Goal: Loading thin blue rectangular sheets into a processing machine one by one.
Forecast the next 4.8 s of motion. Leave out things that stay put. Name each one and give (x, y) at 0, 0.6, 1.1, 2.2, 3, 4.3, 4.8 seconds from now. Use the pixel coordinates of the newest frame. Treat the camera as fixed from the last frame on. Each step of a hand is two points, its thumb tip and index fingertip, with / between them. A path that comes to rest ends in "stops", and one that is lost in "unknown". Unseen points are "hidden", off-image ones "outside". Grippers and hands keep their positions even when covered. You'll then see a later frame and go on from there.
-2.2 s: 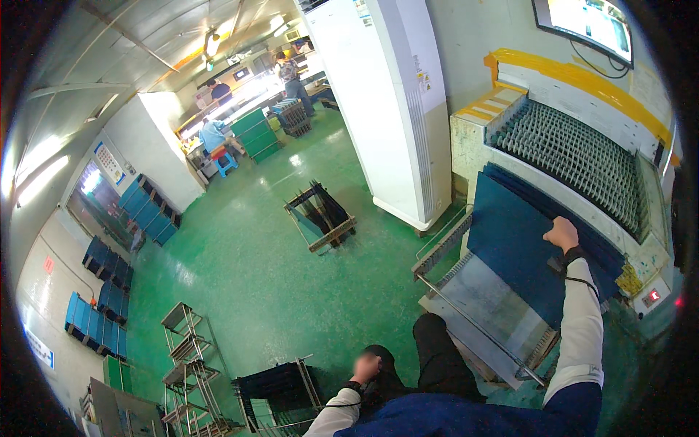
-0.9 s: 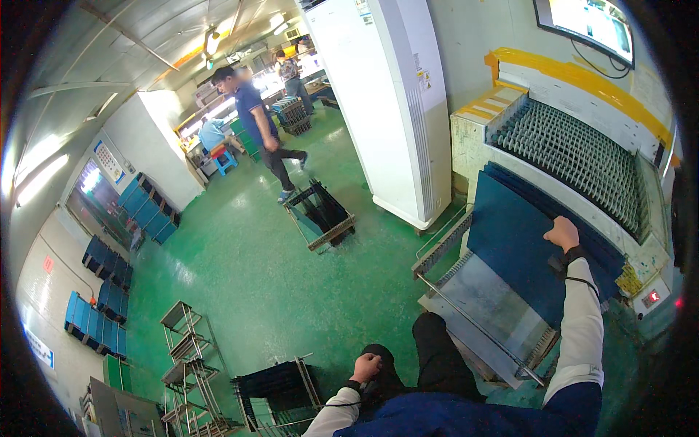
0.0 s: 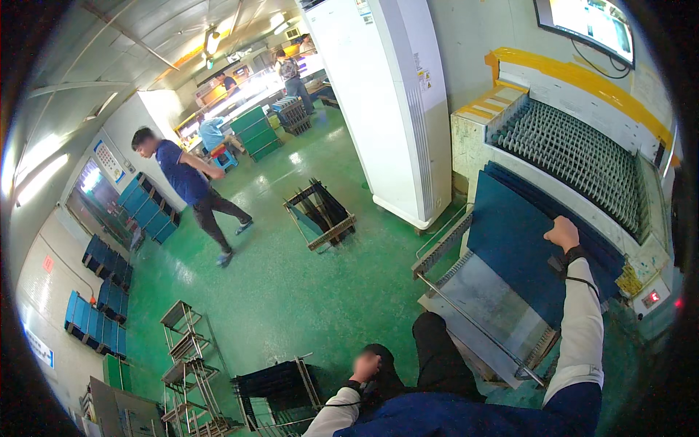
thin blue rectangular sheet: (518, 243) (518, 242) (518, 242) (518, 242) (519, 244) (573, 143) (575, 156)
right hand: (547, 237)/(557, 228) (548, 237)/(558, 227) (547, 237)/(558, 227) (548, 237)/(558, 227) (543, 231)/(547, 220) (614, 184)/(614, 182) (586, 170)/(585, 175)

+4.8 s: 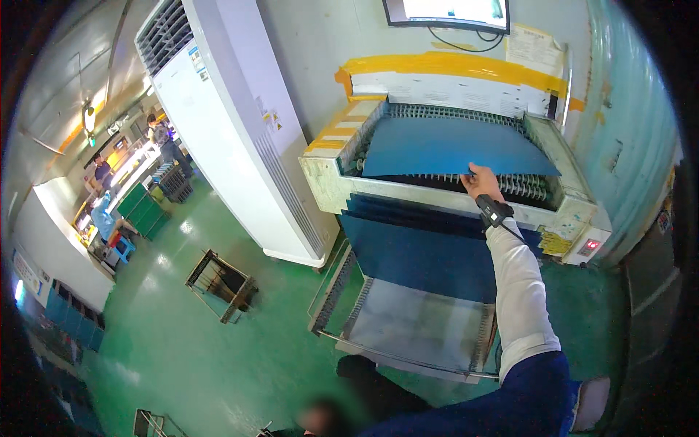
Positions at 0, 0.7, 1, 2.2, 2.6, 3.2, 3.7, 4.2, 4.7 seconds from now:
thin blue rectangular sheet: (457, 146) (467, 131) (467, 131) (467, 131) (467, 131) (467, 131) (459, 128) (456, 122) (451, 108)
left hand: (326, 408)/(324, 410) (328, 408)/(326, 408) (329, 406)/(323, 406) (319, 396)/(322, 399) (283, 352)/(286, 355) (301, 160)/(303, 164) (345, 154)/(335, 140) stops
right hand: (472, 161)/(471, 166) (469, 152)/(468, 150) (481, 154)/(475, 152) (483, 209)/(485, 201) (498, 177)/(509, 164) (499, 143)/(517, 138) (492, 141)/(506, 133) (484, 138)/(497, 130) (477, 144)/(481, 143)

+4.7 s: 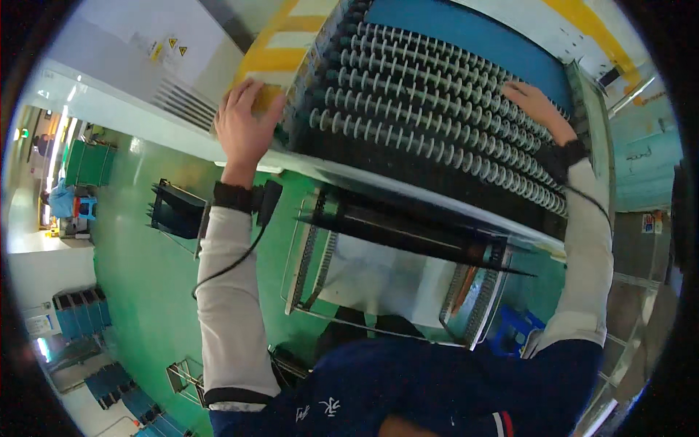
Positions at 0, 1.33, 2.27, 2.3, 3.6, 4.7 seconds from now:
thin blue rectangular sheet: (406, 240) (412, 241) (589, 106) (577, 118) (480, 123) (479, 102)
thin blue rectangular sheet: hidden hidden (421, 263) (421, 263) (421, 263) (426, 240)
left hand: (280, 99)/(260, 83) (355, 242)/(356, 239) (196, 115)/(241, 14) (274, 121)/(339, 71) (372, 181)/(378, 162) (368, 237)/(372, 228)
right hand: (507, 91)/(509, 82) (454, 268)/(458, 266) unknown

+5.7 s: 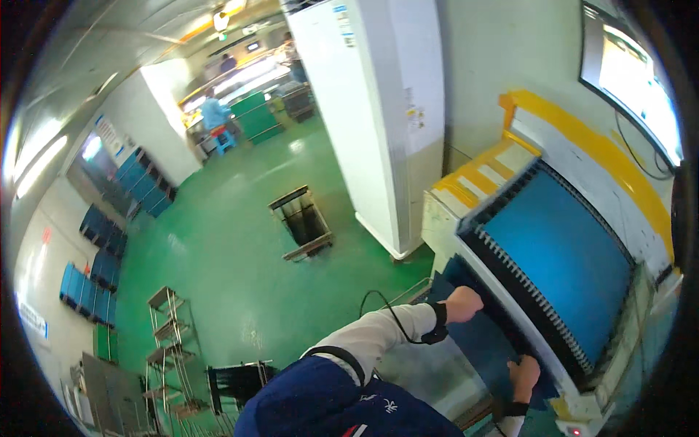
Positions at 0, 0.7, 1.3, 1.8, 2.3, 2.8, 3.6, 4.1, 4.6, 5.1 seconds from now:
thin blue rectangular sheet: (485, 344) (479, 344) (473, 345) (475, 347) (470, 349) (472, 340) (470, 337) (554, 313) (533, 310) (528, 317)
left hand: (472, 312)/(472, 309) (463, 312)/(464, 310) (460, 318)/(461, 316) (461, 321)/(462, 319) (457, 321)/(468, 304) (379, 345)/(388, 332) (371, 346)/(379, 337) (369, 349)/(375, 337) (366, 350)/(374, 332) (361, 349)/(375, 332)
right hand: (509, 365)/(520, 359) (508, 363)/(519, 357) (493, 356)/(501, 351) (496, 358)/(502, 354) (501, 361)/(511, 354) (503, 357)/(513, 351) (493, 355)/(504, 353) (568, 399)/(582, 386) (516, 387)/(517, 382) (494, 364)/(491, 364)

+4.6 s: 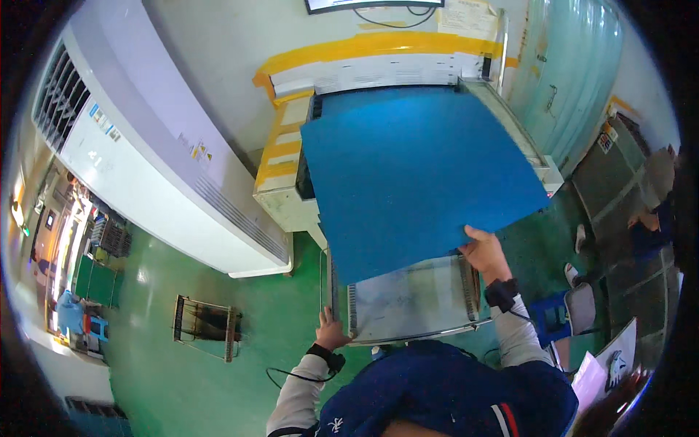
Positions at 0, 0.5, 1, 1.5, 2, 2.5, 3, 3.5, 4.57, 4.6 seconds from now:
thin blue rectangular sheet: (415, 180) (444, 170) (459, 157) (461, 151) (462, 143) (458, 140) (456, 137) (453, 133) (438, 125) (438, 125)
right hand: (469, 227)/(465, 225) (435, 237)/(433, 240) (427, 230)/(422, 238) (431, 226)/(425, 233) (429, 221)/(424, 229) (429, 217)/(423, 225) (428, 212)/(422, 220) (425, 207)/(422, 215) (427, 229)/(426, 216) (428, 227)/(426, 214)

